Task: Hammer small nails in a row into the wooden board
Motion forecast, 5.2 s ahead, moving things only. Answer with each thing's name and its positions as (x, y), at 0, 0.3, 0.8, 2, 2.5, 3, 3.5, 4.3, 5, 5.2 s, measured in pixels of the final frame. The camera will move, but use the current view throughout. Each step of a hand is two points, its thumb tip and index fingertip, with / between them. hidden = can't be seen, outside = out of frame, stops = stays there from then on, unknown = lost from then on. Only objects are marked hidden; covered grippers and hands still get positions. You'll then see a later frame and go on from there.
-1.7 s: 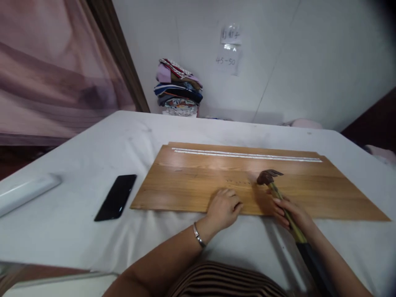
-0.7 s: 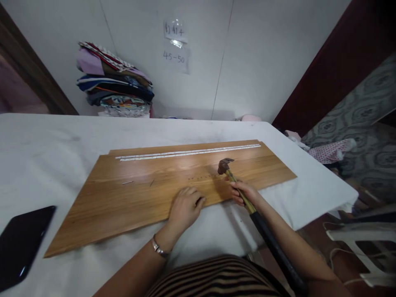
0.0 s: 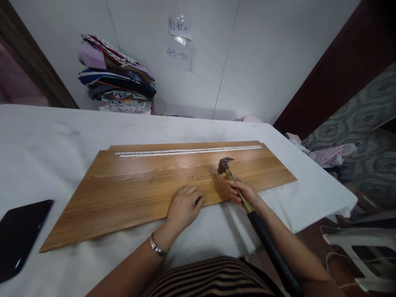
claw hammer with yellow and black handle: (249, 209) (248, 209) (248, 209) (179, 202) (190, 211) (189, 208) (192, 214) (201, 211) (199, 211) (195, 208)
left hand: (203, 198)/(202, 202) (203, 197)/(202, 201) (204, 197)/(202, 201) (207, 163)/(204, 174) (218, 168)/(216, 183) (211, 167)/(207, 183) (215, 168)/(210, 184) (224, 169)/(224, 183) (221, 169)/(222, 182) (220, 168)/(217, 181)
right hand: (229, 182)/(226, 180) (229, 182)/(228, 181) (229, 182)/(225, 180) (204, 196)/(201, 180) (240, 226)/(231, 212) (237, 229)/(227, 220) (239, 229)/(229, 219) (239, 227)/(231, 217) (216, 241)/(207, 241) (213, 237)/(207, 238)

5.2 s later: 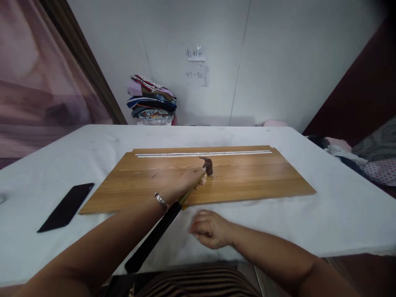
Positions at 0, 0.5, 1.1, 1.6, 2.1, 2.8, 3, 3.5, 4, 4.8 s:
right hand: (196, 235)/(190, 235) (201, 228)/(196, 230) stops

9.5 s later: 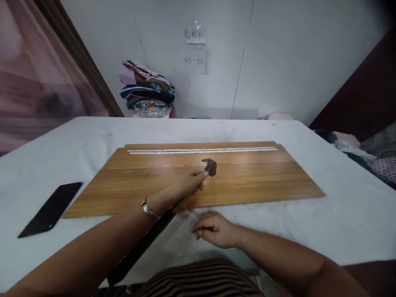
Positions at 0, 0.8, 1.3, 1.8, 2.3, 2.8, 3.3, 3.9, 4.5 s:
claw hammer with yellow and black handle: (174, 210) (171, 210) (174, 210) (175, 199) (177, 188) (208, 197) (245, 232) (230, 228) (226, 229)
right hand: (198, 234)/(191, 237) (198, 235)/(191, 237) (197, 234)/(192, 237) (197, 234)/(191, 237) (202, 228)/(195, 226) (209, 206)/(202, 189) (224, 190)/(226, 189) (214, 190)/(221, 195) (210, 190)/(218, 194)

